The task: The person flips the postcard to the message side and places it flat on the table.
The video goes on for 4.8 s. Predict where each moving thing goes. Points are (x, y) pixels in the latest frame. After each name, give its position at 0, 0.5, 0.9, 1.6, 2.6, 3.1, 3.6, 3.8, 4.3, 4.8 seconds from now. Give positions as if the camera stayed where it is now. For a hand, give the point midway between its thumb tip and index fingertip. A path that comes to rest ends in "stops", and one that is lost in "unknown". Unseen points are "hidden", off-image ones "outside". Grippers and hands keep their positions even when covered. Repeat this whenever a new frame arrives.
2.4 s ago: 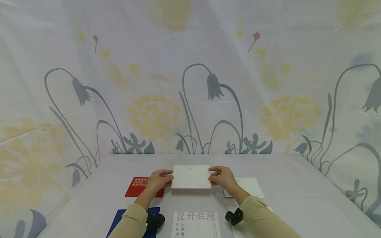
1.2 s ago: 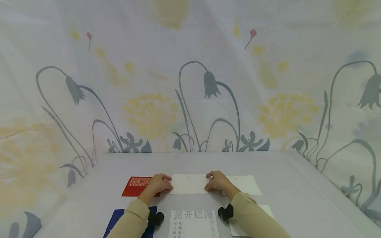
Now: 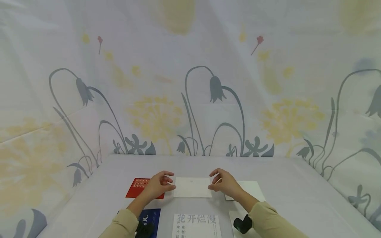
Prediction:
white postcard with gray Chinese characters: (196, 228) (196, 228) (196, 228) (196, 228) (196, 227) (196, 224) (196, 220) (196, 217) (196, 212) (195, 208)
left hand: (177, 180) (177, 187) (177, 196) (180, 222) (180, 234) (180, 228) (180, 215) (179, 211) (176, 204) (177, 203)
right hand: (210, 181) (208, 189) (208, 197) (208, 217) (210, 233) (214, 222) (215, 206) (217, 206) (218, 209) (217, 206)

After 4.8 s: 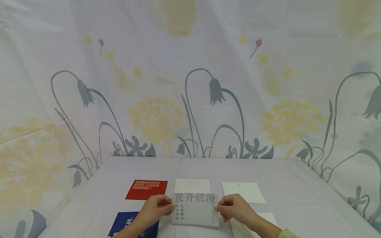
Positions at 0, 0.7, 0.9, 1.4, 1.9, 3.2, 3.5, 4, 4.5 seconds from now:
white postcard with gray Chinese characters: (195, 209) (195, 204) (194, 205) (194, 207) (193, 210) (193, 221) (193, 223) (182, 213) (182, 213)
left hand: (177, 204) (175, 203) (174, 203) (174, 202) (174, 206) (174, 217) (174, 218) (175, 214) (165, 201)
right hand: (217, 207) (218, 205) (218, 205) (217, 206) (216, 209) (213, 218) (212, 219) (210, 215) (197, 205)

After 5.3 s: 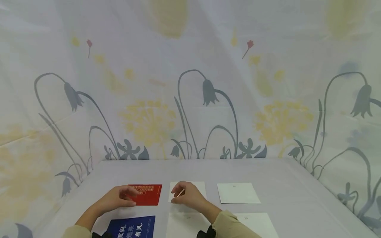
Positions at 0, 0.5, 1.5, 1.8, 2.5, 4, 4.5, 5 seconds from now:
red postcard with white back: (143, 194) (143, 194) (140, 194) (140, 194) (139, 194) (137, 181) (137, 187) (138, 187)
left hand: (139, 198) (129, 195) (127, 198) (127, 197) (130, 194) (123, 182) stops
right hand: (175, 196) (164, 194) (155, 199) (155, 199) (154, 197) (157, 182) (158, 184) (160, 183)

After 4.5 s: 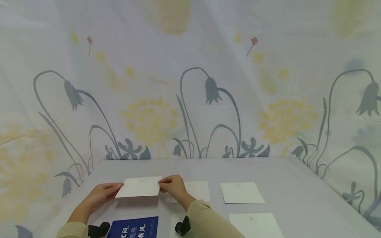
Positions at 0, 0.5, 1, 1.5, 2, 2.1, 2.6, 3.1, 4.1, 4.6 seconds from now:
left hand: (125, 185) (126, 185) (127, 190) (127, 192) (124, 186) (124, 185) (120, 191) (118, 208) (118, 236) (118, 236)
right hand: (161, 184) (163, 183) (163, 187) (162, 189) (161, 188) (161, 187) (156, 193) (150, 204) (149, 236) (148, 236)

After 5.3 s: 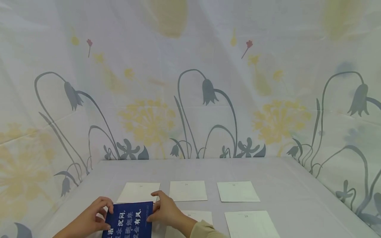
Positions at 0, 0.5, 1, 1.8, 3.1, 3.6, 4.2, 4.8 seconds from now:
blue postcard with white back: (128, 221) (129, 209) (127, 200) (123, 206) (126, 222) (127, 224) stops
left hand: (115, 218) (114, 199) (110, 201) (107, 205) (112, 215) (111, 218) (110, 212) (134, 199)
right hand: (151, 208) (150, 205) (150, 199) (150, 202) (152, 219) (151, 220) (151, 216) (162, 203)

